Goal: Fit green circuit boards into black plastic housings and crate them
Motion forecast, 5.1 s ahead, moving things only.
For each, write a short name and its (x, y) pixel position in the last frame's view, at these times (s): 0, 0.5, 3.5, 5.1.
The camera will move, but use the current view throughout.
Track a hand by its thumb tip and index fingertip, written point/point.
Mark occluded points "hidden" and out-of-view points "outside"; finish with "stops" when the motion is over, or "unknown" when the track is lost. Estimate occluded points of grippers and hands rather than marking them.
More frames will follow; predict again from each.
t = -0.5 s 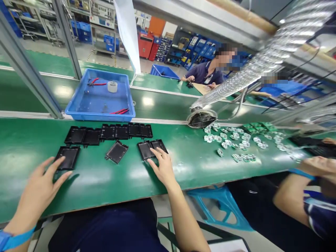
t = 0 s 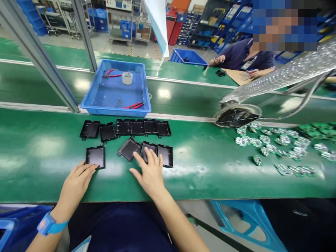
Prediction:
black plastic housing: (96, 157) (107, 162) (120, 153) (120, 153)
black plastic housing: (90, 130) (90, 130) (88, 149) hidden
black plastic housing: (108, 132) (108, 132) (104, 151) hidden
left hand: (93, 172)/(97, 166) (108, 175)/(110, 166) (93, 165)/(96, 160) unknown
right hand: (133, 167)/(135, 154) (143, 166)/(143, 158) (164, 134)/(163, 124) (298, 165)/(293, 167)

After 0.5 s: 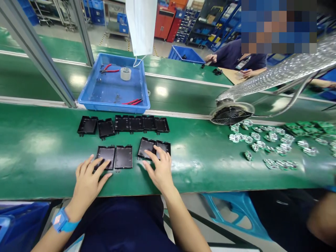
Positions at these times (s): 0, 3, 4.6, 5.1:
black plastic housing: (106, 157) (119, 150) stops
black plastic housing: (88, 125) (86, 145) hidden hidden
black plastic housing: (107, 128) (103, 147) hidden hidden
green circuit board: hidden hidden (275, 160) (255, 158)
left hand: (107, 171)/(109, 162) (92, 161)/(95, 156) unknown
right hand: (142, 162)/(142, 154) (163, 130)/(162, 121) (284, 160)/(279, 162) unknown

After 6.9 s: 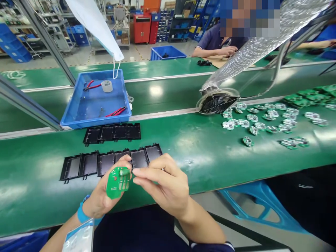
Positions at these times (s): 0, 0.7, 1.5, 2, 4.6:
green circuit board: (119, 182) (149, 167) (154, 151) (154, 152) (178, 148)
left hand: (108, 205)/(127, 167) (134, 191)/(149, 157) (149, 164)/(154, 164) (149, 165)/(154, 165) (226, 161)/(216, 159)
right hand: (137, 176)/(135, 172) (158, 160)/(157, 159) (157, 149)/(157, 150) (157, 150)/(158, 153) (257, 137)/(255, 139)

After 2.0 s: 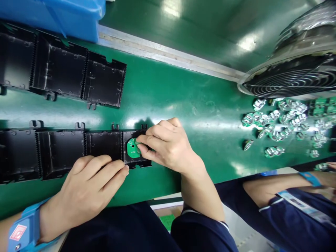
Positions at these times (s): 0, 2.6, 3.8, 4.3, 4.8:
green circuit board: (134, 148) (194, 175) hidden hidden hidden
green circuit board: (248, 144) (253, 135) (248, 137) (244, 140) (312, 187)
left hand: (117, 174)/(127, 170) (246, 195)/(221, 172) (246, 145)/(253, 133) (246, 149)/(250, 139) unknown
right hand: (141, 141)/(140, 142) (263, 136)/(256, 136) (253, 148)/(249, 143) (251, 146)/(245, 147) outside

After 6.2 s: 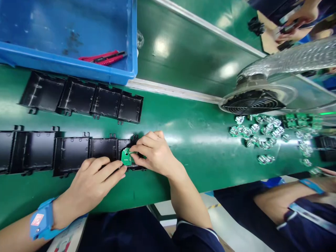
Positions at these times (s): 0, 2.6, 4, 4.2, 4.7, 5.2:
green circuit board: hidden (248, 142) (300, 140) (318, 164) (163, 191) (107, 166)
left hand: (120, 173)/(125, 168) (206, 177)/(214, 160) (316, 149)/(270, 139) outside/(295, 167) (173, 225)/(163, 198) (59, 183)/(45, 148)
right hand: (133, 150)/(132, 150) (255, 140)/(247, 137) (304, 148)/(288, 138) (318, 172)/(317, 164) (168, 181)/(175, 186) (118, 156)/(118, 158)

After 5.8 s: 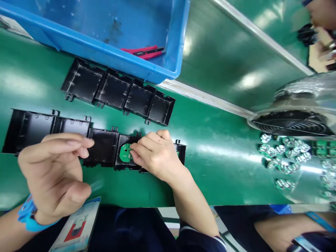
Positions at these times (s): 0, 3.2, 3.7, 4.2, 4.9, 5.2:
green circuit board: (126, 153) hidden hidden hidden (127, 160) (127, 160)
green circuit board: (276, 158) (276, 158) (275, 155) (271, 164) (167, 246) outside
right hand: (133, 147)/(134, 149) (272, 161)/(281, 159) (272, 159)/(279, 158) (264, 170)/(283, 164) outside/(146, 223) outside/(109, 240)

